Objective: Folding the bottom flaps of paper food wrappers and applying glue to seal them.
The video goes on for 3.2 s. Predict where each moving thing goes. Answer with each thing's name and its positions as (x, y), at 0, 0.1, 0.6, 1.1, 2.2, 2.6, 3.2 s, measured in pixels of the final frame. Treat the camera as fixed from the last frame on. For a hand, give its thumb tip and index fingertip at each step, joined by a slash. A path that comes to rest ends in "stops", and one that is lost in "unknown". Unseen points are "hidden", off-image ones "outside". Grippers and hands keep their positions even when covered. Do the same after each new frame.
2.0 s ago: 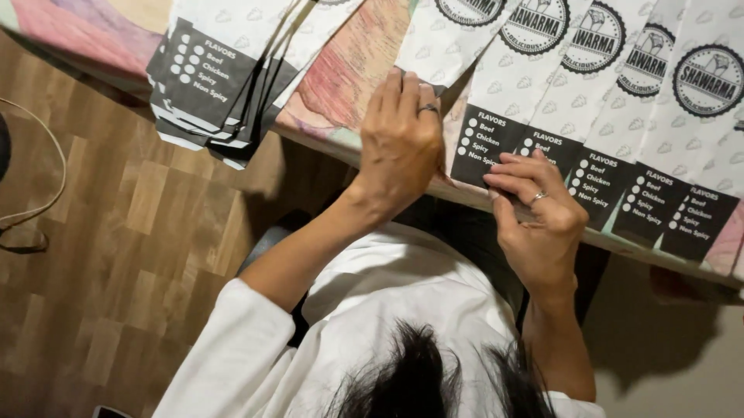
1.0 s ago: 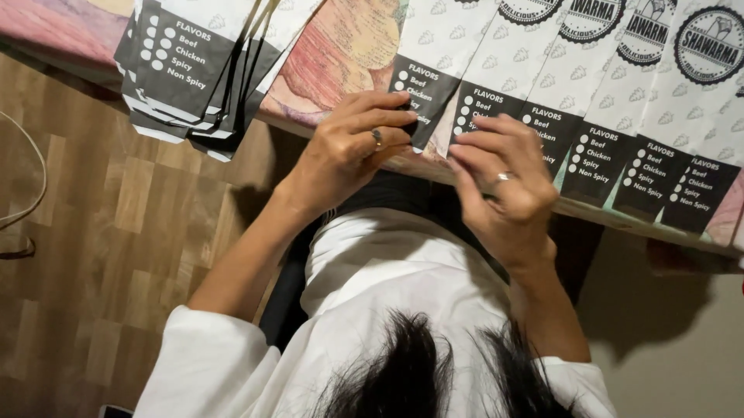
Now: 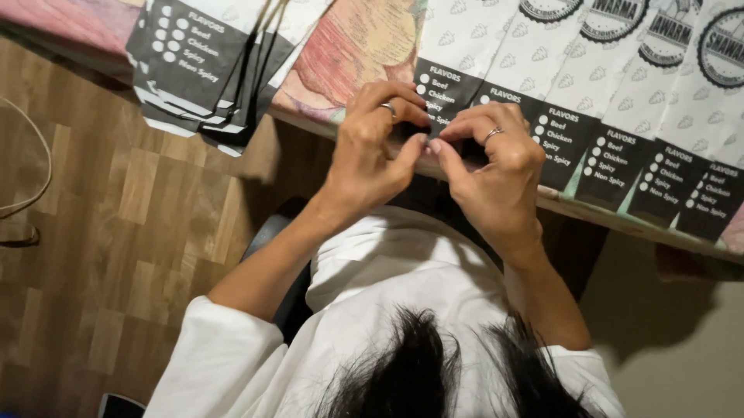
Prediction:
shawarma paper wrapper: (467, 44) (456, 38) (464, 26) stops
shawarma paper wrapper: (207, 29) (207, 29) (207, 29) (218, 19) (241, 17) (379, 19) (379, 30)
left hand: (422, 132)/(420, 126) (426, 130)/(423, 122) (260, 45)/outside (255, 41)/outside outside/(248, 14) (390, 48)/outside (354, 118)/(343, 97)
right hand: (437, 136)/(446, 139) (435, 134)/(444, 142) (443, 145)/(442, 140) (444, 143)/(443, 142) (444, 144)/(444, 141) (447, 144)/(446, 146) (388, 138)/(396, 135)

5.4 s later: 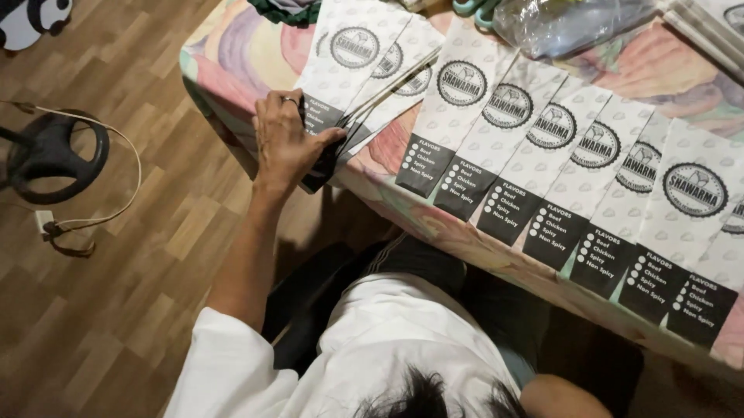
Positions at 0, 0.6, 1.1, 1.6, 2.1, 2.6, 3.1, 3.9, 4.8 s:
shawarma paper wrapper: (343, 70) (339, 65) (322, 57) (412, 101) (402, 106) (391, 106) (391, 108) (419, 115) (470, 169)
white glue bottle with red nozzle: hidden hidden hidden hidden hidden hidden hidden (727, 316) outside
left hand: (340, 135)/(300, 96) (333, 119)/(290, 87) (293, 78)/(289, 77) (380, 133)/(386, 124) (382, 136)/(383, 128) (354, 169)/(355, 171) (355, 162)/(355, 167) (350, 178)/(375, 158) (686, 304)/(685, 300)

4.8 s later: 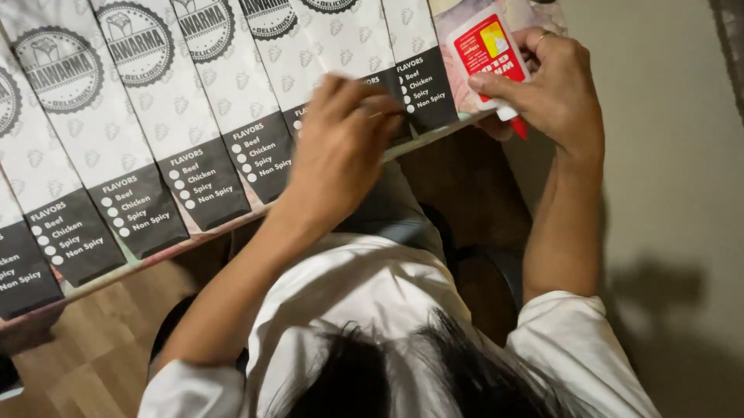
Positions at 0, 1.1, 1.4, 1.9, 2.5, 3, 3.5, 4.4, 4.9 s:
white glue bottle with red nozzle: (491, 58) (534, 85) (525, 95) (535, 91) (525, 95) (568, 90) (472, 112) (491, 111) (453, 124)
left hand: (397, 113)/(393, 112) (430, 147)/(428, 111) (443, 140)/(431, 110) (428, 120)/(432, 113) (408, 117)/(430, 112) (398, 103)/(404, 112) (378, 154)/(382, 135) (387, 154)/(377, 138) (351, 140)/(377, 133)
right hand: (472, 85)/(500, 53) (515, 101)/(572, 67) (503, 108)/(553, 83) (515, 107)/(557, 81) (510, 111)/(553, 87) (552, 106)/(592, 81) (456, 130)/(499, 96) (478, 128)/(519, 96) (443, 139)/(487, 97)

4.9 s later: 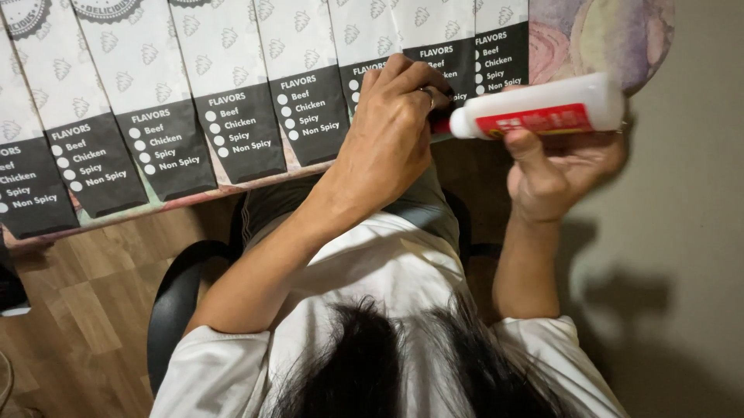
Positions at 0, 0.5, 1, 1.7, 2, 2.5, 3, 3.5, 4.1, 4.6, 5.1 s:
white glue bottle with red nozzle: (537, 113) (599, 111) (534, 106) (536, 104) (539, 106) (493, 112) (540, 110) (472, 123) (475, 114) (377, 135) (431, 118)
left hand: (415, 109)/(446, 107) (383, 114)/(389, 124) (376, 127)/(380, 129) (386, 146)/(378, 127) (379, 135)/(369, 143) (373, 139)/(362, 149) (371, 145)/(357, 129) (327, 139)/(363, 119) (296, 149)/(297, 148) (302, 163)/(292, 136) (292, 148)/(283, 150)
right hand: (519, 127)/(583, 89) (572, 126)/(629, 95) (514, 125)/(579, 100) (518, 129)/(584, 109) (518, 126)/(580, 89) (474, 132)/(549, 98) (519, 128)/(598, 111) (460, 142)/(543, 125) (461, 131)/(540, 113) (370, 159)/(438, 119) (422, 137)/(503, 114)

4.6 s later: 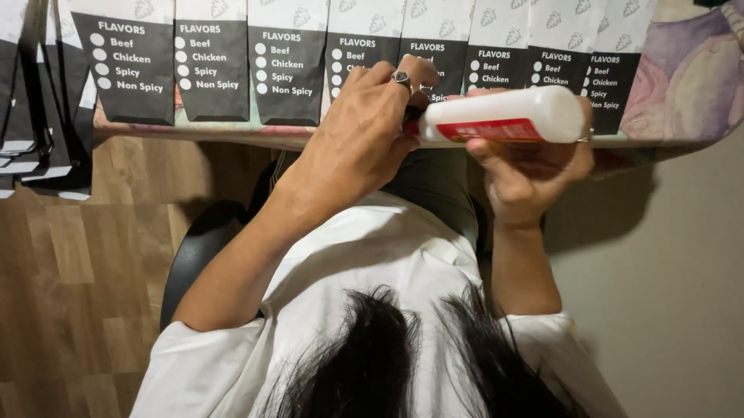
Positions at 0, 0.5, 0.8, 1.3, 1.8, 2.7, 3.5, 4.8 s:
white glue bottle with red nozzle: (502, 118) (535, 121) (525, 120) (513, 108) (418, 103) (455, 107) (361, 93) (366, 95)
left hand: (410, 129)/(421, 98) (404, 112)/(408, 109) (392, 98)/(417, 97) (339, 113)/(342, 98) (327, 124)/(331, 92) (299, 119)/(332, 76) (249, 140)/(239, 65) (252, 119)/(240, 70)
right hand: (474, 143)/(586, 113) (514, 138)/(616, 131) (504, 137)/(606, 130) (493, 130)/(586, 114) (398, 133)/(472, 85) (439, 131)/(532, 111) (351, 122)/(425, 71) (358, 127)/(433, 85)

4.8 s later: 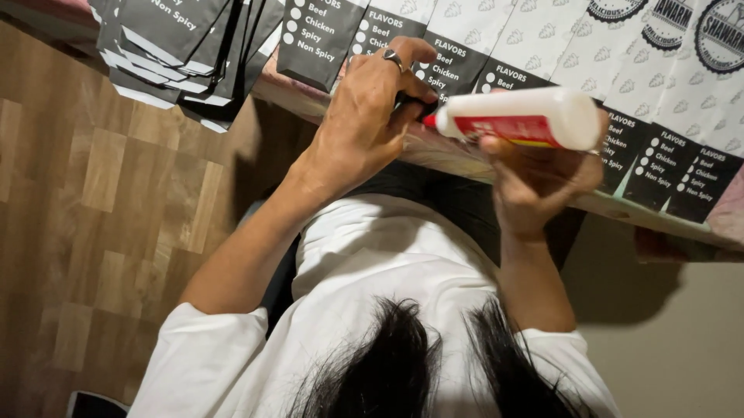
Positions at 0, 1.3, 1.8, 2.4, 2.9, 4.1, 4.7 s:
white glue bottle with red nozzle: (515, 120) (424, 66) (465, 81) (509, 92) (380, 47) (334, 32) (615, 81)
left hand: (405, 110)/(430, 66) (335, 107)/(348, 54) (354, 85)/(347, 25) (307, 63)/(329, 28) (262, 77)/(258, 4) (253, 63)/(248, 38) (315, 34)/outside
right hand: (486, 145)/(598, 129) (403, 95)/(471, 54) (442, 108)/(542, 93) (482, 115)/(581, 97) (356, 73)/(403, 33) (312, 63)/(358, 14) (599, 118)/(649, 76)

